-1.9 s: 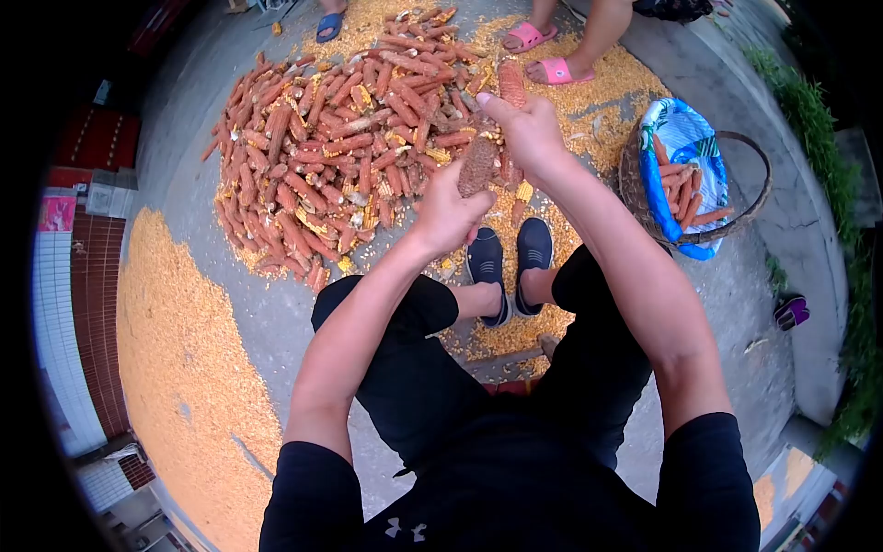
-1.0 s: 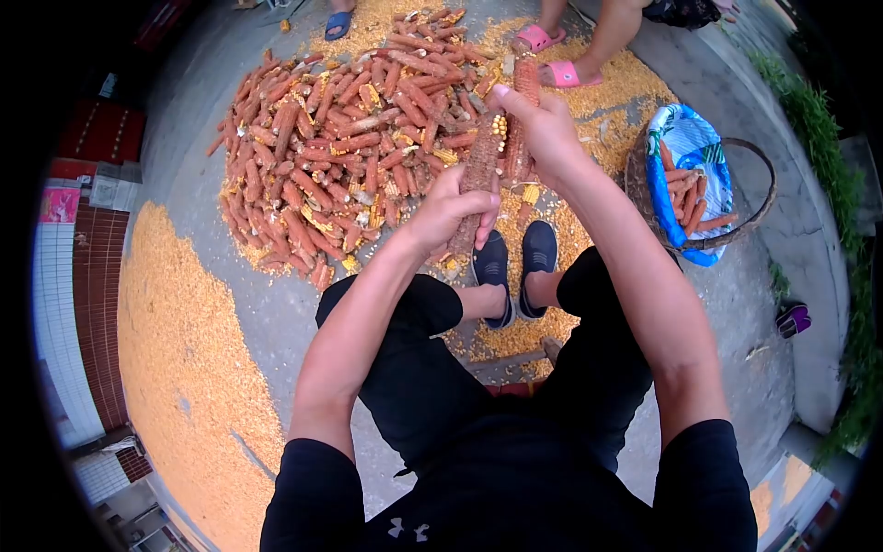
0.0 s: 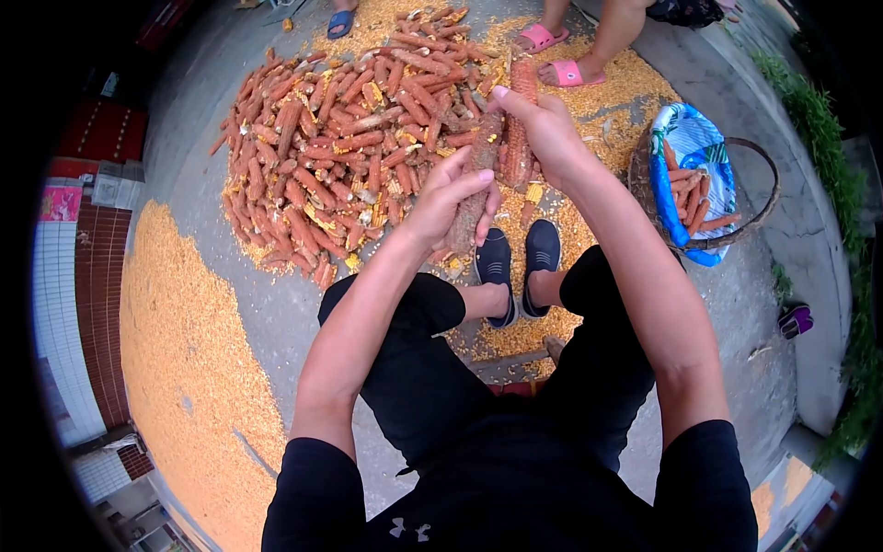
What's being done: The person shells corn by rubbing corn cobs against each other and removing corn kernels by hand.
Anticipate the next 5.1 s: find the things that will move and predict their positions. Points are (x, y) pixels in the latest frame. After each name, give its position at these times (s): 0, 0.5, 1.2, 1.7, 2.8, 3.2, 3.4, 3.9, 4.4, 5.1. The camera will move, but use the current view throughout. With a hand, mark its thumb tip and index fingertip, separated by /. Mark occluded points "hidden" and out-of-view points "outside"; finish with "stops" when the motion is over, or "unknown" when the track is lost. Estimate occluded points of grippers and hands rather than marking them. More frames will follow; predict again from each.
bare reddish corn cob: (520, 124) (513, 124) (510, 130) (516, 133) (526, 132) (530, 148) (566, 130) (718, 153) (661, 134) (656, 127)
brownish corn cob: (477, 179) (479, 163) (470, 182) (468, 178) (446, 171) (468, 198) (509, 181) hidden hidden hidden
left hand: (491, 174)/(499, 150) (493, 189)/(481, 151) (493, 188)/(492, 158) (492, 187)/(498, 159) (445, 155)/(485, 156) (474, 164)/(511, 179) (475, 152)/(481, 159) (439, 146)/(435, 144) (435, 179)/(423, 177) (511, 161)/(495, 145)
right hand: (499, 90)/(491, 108) (491, 101)/(493, 114) (481, 114)/(491, 121) (487, 113)/(486, 120) (504, 108)/(494, 105) (495, 138)/(490, 135) (536, 128)/(536, 123) (705, 154)/(715, 151) (642, 126)/(647, 122) (637, 121)/(636, 114)

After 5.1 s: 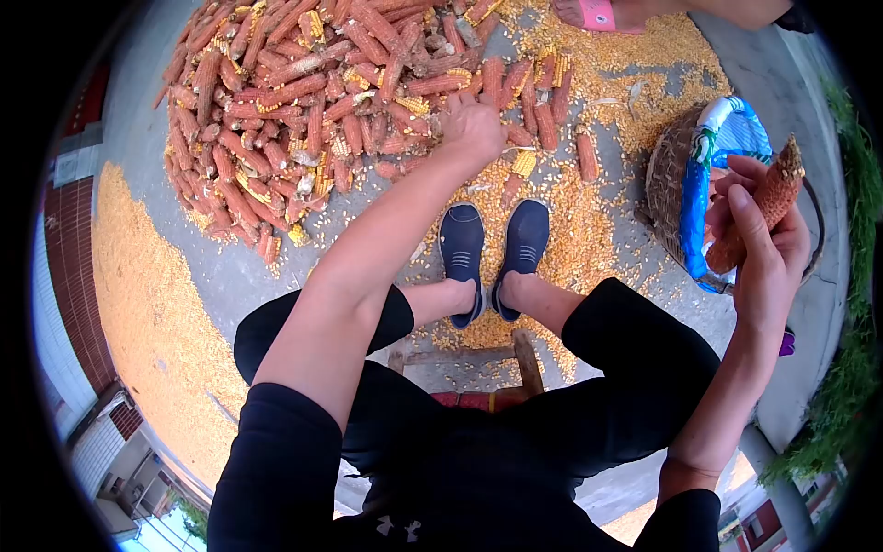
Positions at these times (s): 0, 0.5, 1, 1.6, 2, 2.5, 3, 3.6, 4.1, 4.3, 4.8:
bare reddish corn cob: (759, 210) (771, 205) (703, 204) (567, 150) (533, 188) (548, 189) (577, 162) (379, 283) (406, 291) (443, 276) (437, 316)
pair of orange-red corn cobs: hidden (477, 110) (477, 204) (476, 287) (421, 295) (436, 200) (380, 301) (253, 209) (283, 211) (290, 220) (259, 222)
left hand: (498, 127)/(477, 100) (478, 133)/(462, 107) (450, 296)/(492, 211) (472, 330)/(520, 271) (422, 320)/(488, 289) (462, 268)/(443, 241) (379, 326)/(464, 296) (264, 207)/(305, 163) (274, 197)/(315, 145) (278, 215)/(311, 153) (243, 224)/(292, 160)
right hand: (736, 185)/(732, 159) (741, 185)/(744, 153) (716, 146)/(672, 133) (499, 156)/(546, 121) (458, 204)/(467, 158) (535, 86)/(510, 89) (546, 64)/(511, 49) (347, 316)/(339, 233) (346, 314)/(357, 232) (351, 270)/(384, 219) (325, 311)/(361, 244)

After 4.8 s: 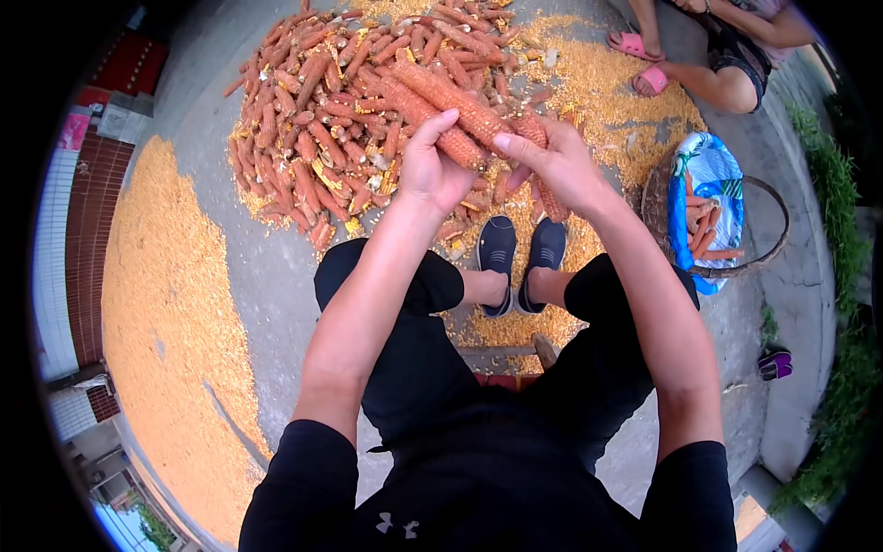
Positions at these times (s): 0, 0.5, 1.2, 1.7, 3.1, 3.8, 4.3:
bare reddish corn cob: (541, 163) (545, 179) (570, 161) (577, 167) (565, 213) (700, 171) (677, 174)
pair of orange-red corn cobs: (444, 116) (463, 108) (480, 124) (510, 162) (496, 135) (722, 153) hidden
left hand: (448, 106)/(470, 96) (476, 119)/(488, 106) (494, 132)/(493, 104) (517, 162)/(544, 137) (497, 138)/(504, 116) (510, 142)/(521, 131) (517, 158)/(521, 153)
right hand: (497, 138)/(502, 136) (496, 167)/(500, 150) (534, 142)/(548, 120) (538, 128)/(534, 127) (513, 202)/(519, 193) (723, 138)/(717, 140) (674, 120)/(673, 132)

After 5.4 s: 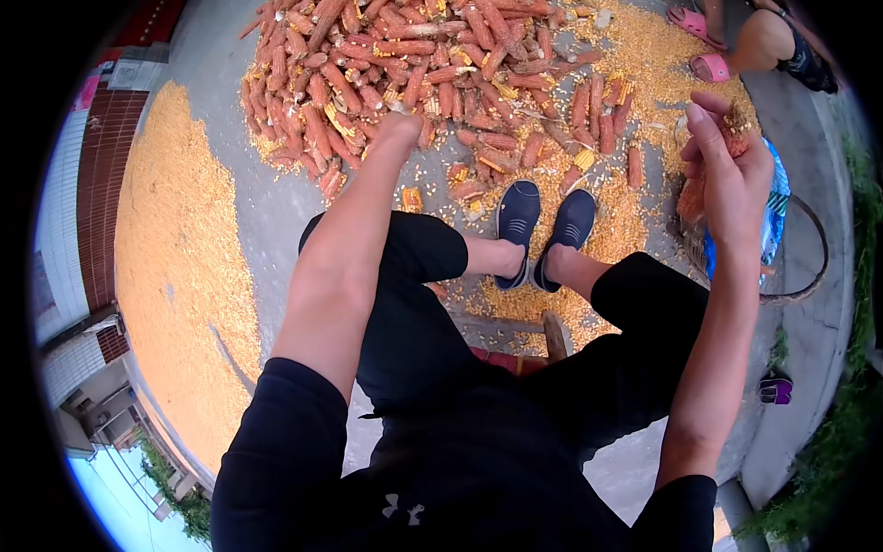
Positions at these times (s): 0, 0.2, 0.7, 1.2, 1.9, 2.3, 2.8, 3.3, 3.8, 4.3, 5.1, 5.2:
bare reddish corn cob: (712, 168) (710, 165) (719, 158) (712, 137) (668, 113) (616, 95) (619, 79) (614, 76) (619, 75) (616, 78) (628, 77) (642, 90)
short corn cob with yellow kernels: hidden hidden hidden (545, 79) (565, 94) (571, 112) (574, 107) (562, 104) (564, 114) (550, 114) (568, 108) (555, 90)
left hand: (419, 120)/(410, 126) (463, 135)/(452, 130) (489, 165)/(492, 150) (541, 66)/(565, 93) (576, 132)/(564, 86) (563, 157)/(553, 117) (588, 161)/(587, 140) (580, 160)/(575, 141) (582, 151)/(588, 143) (552, 111)/(585, 141) (549, 82)/(583, 127) (530, 63)/(580, 107)
right hand: (692, 110)/(692, 102) (688, 114)/(689, 102) (692, 122)/(690, 102) (751, 102)/(727, 91) (666, 72)/(639, 66) (598, 66)/(601, 72) (589, 48)/(596, 52) (602, 26)/(580, 39) (597, 37)/(597, 50) (611, 23)/(578, 39) (623, 42)/(613, 58) (640, 41)/(620, 55)

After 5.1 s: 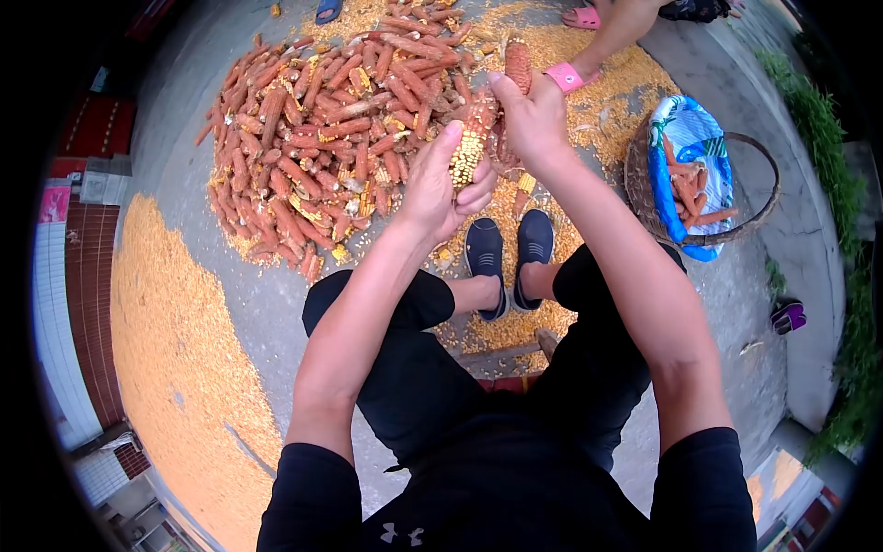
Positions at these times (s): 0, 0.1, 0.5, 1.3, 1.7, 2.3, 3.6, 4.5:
bare reddish corn cob: (515, 97) (530, 102) (503, 92) (499, 114) (515, 110) (500, 109) (522, 98) (493, 105)
short corn cob with yellow kernels: (472, 139) (458, 130) (457, 140) (420, 125) (433, 134) (472, 154) (472, 137) (475, 157)
left hand: (451, 125)/(488, 150) (434, 116)/(480, 135) (436, 120)/(478, 148) (401, 114)/(440, 100) (429, 131)/(456, 119) (490, 193)/(492, 178) (493, 166)/(491, 150) (493, 175)/(485, 161)
right hand: (500, 71)/(499, 86) (514, 64)/(504, 82) (483, 62)/(477, 76) (467, 102)/(474, 100) (490, 85)/(481, 92) (481, 102)/(486, 86) (513, 65)/(507, 71) (471, 106)/(487, 97)

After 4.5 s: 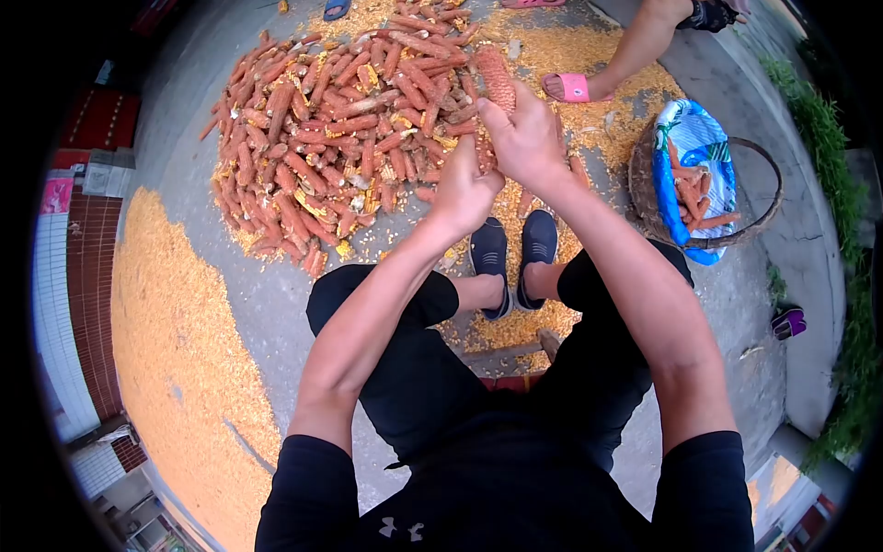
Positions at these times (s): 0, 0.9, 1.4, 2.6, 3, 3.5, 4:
bare reddish corn cob: (504, 103) (508, 101) (518, 93) (521, 102) (521, 99) (503, 110) (511, 112)
short corn cob with yellow kernels: (484, 155) (482, 142) (481, 134) (480, 135) (471, 131) stops
left hand: (502, 172)/(494, 158) (490, 166)/(481, 136) (479, 164)/(460, 144) (497, 165)/(496, 149) (491, 155)/(487, 128) (487, 152)/(486, 128) (485, 147)/(483, 119)
right hand: (482, 104)/(498, 96) (489, 93)/(496, 88) (504, 69)/(494, 75) (507, 87)/(505, 92) (501, 88)/(501, 93) (479, 119)/(482, 115) (488, 112)/(486, 110)

